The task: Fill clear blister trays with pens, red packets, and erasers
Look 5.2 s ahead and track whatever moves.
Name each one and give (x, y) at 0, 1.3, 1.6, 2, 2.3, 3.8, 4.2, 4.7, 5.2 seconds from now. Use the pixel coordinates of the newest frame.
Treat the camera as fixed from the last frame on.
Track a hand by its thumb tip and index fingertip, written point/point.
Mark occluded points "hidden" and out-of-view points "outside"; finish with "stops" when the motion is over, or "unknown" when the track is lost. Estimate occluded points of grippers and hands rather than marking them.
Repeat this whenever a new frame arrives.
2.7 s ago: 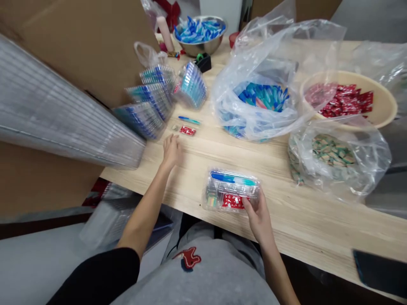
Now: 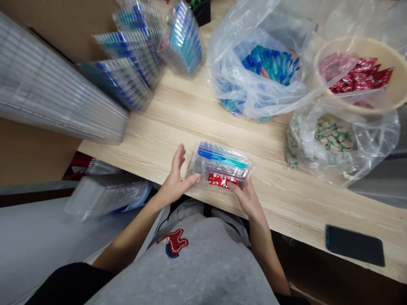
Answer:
filled blister tray with blue pen and red packet: (220, 168) (210, 149) (208, 148) (207, 147) (206, 147) (246, 178) (253, 172) stops
stack of filled blister trays: (220, 169) (214, 149) (212, 148) (211, 147) (211, 147) (218, 160) (222, 162) stops
clear plastic blister lid: hidden hidden hidden hidden hidden hidden hidden (376, 204) (344, 206)
left hand: (198, 174)/(182, 144) (189, 137)/(183, 124) (193, 147)/(185, 135) unknown
right hand: (226, 179)/(235, 159) (221, 153)/(222, 128) (219, 156)/(225, 132) (227, 144)/(226, 129) (227, 141)/(222, 131) unknown

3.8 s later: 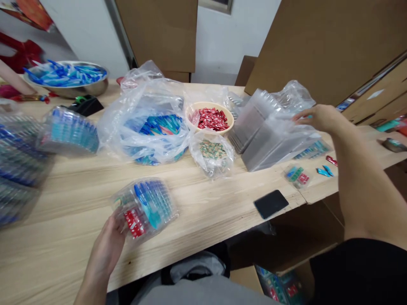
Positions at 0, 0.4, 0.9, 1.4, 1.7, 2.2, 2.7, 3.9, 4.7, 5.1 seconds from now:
filled blister tray with blue pen and red packet: (137, 215) (143, 209) stops
clear plastic blister lid: hidden (301, 105) (185, 188) (173, 198) (176, 199) (161, 225) (201, 212) (269, 80) (159, 134) (105, 209)
left hand: (115, 211)/(126, 206) (101, 213)/(102, 209) (181, 195)/(182, 195) (169, 205)/(163, 184) (164, 207)/(159, 187) (126, 215)/(140, 204) (175, 199)/(180, 189) (236, 93)/(234, 100) (112, 185)/(108, 184) outside/(64, 218)

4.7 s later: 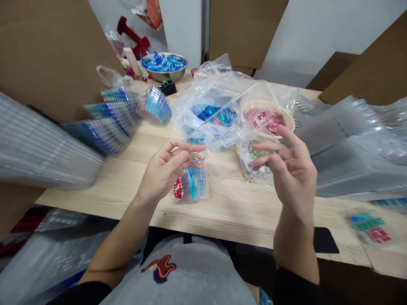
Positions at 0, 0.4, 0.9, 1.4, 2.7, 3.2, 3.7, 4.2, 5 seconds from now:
filled blister tray with blue pen and red packet: (186, 184) (186, 184) (186, 184) (186, 184) (183, 177) (181, 176) (181, 177) (165, 171) (135, 128)
stack of filled blister trays: (191, 184) (191, 184) (191, 184) (191, 184) (187, 177) (185, 177) (185, 178) (171, 171) (143, 128)
clear plastic blister lid: (238, 123) (173, 169) (173, 181) (152, 182) (182, 177) (182, 176) (184, 177) (165, 171) hidden
left hand: (191, 153)/(186, 151) (119, 170)/(148, 164) (165, 183)/(164, 171) (147, 197)/(158, 171) (171, 187)/(171, 176) (171, 184)/(168, 170) (176, 186)/(161, 168) (169, 187)/(164, 170) (138, 137)/(133, 128)
right hand: (269, 156)/(274, 131) (205, 179)/(193, 178) (194, 201)/(177, 195) (171, 212)/(155, 196) (194, 190)/(194, 176) (196, 189)/(188, 172) (201, 183)/(207, 169) (185, 174)/(190, 168) (143, 143)/(158, 135)

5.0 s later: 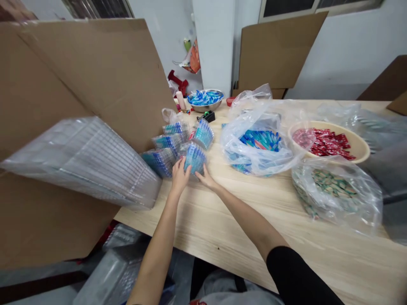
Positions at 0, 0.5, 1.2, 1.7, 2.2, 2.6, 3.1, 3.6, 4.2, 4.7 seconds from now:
clear plastic blister lid: hidden hidden hidden hidden outside outside (253, 204) (260, 211) (265, 227) (272, 236)
left hand: (190, 167)/(185, 158) (186, 165)/(176, 159) (216, 196)/(237, 194) (252, 231)/(250, 213) (254, 226)/(252, 219) (261, 221)/(262, 212) (237, 207)/(236, 200) (260, 240)/(261, 217) (268, 253)/(265, 227) (248, 238)/(242, 217)
right hand: (192, 171)/(202, 162) (192, 166)/(199, 158) (241, 209)/(238, 195) (303, 206)/(275, 191) outside outside (283, 217)/(274, 213) (271, 223)/(267, 223) (271, 233)/(270, 235) (279, 227)/(280, 238)

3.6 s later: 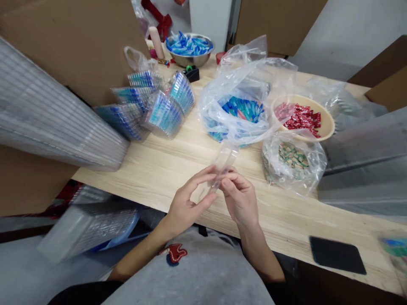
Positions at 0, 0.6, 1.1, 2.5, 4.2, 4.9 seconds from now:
clear plastic blister lid: (220, 172) (219, 185) (224, 192) (221, 179) stops
clear plastic blister lid: hidden hidden (202, 185) (113, 63) (175, 85) (175, 86)
left hand: (214, 196)/(217, 176) (214, 205)/(215, 183) (198, 192)/(197, 175) (125, 78)/(125, 76) (178, 87)/(174, 82) (180, 85)/(175, 80)
right hand: (223, 180)/(220, 181) (220, 188)/(218, 190) (229, 183)/(227, 193) (222, 214)/(219, 207) (225, 215)/(224, 208) (226, 215)/(223, 207)

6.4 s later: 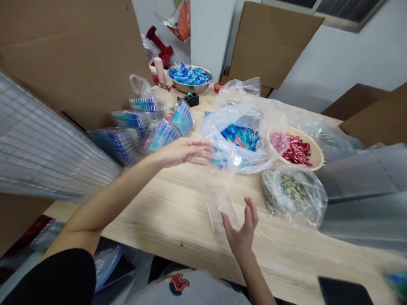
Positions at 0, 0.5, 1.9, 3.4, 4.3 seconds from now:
clear plastic blister lid: (222, 214) (222, 214) (222, 214) (216, 222) (215, 231)
clear plastic blister lid: (221, 165) (237, 179) hidden hidden hidden
left hand: (205, 150)/(213, 144) (221, 218)/(229, 190) unknown
right hand: (226, 215)/(245, 211) (240, 192)/(230, 186) (239, 252)/(242, 241) (216, 240)/(219, 215) (218, 241)/(213, 243)

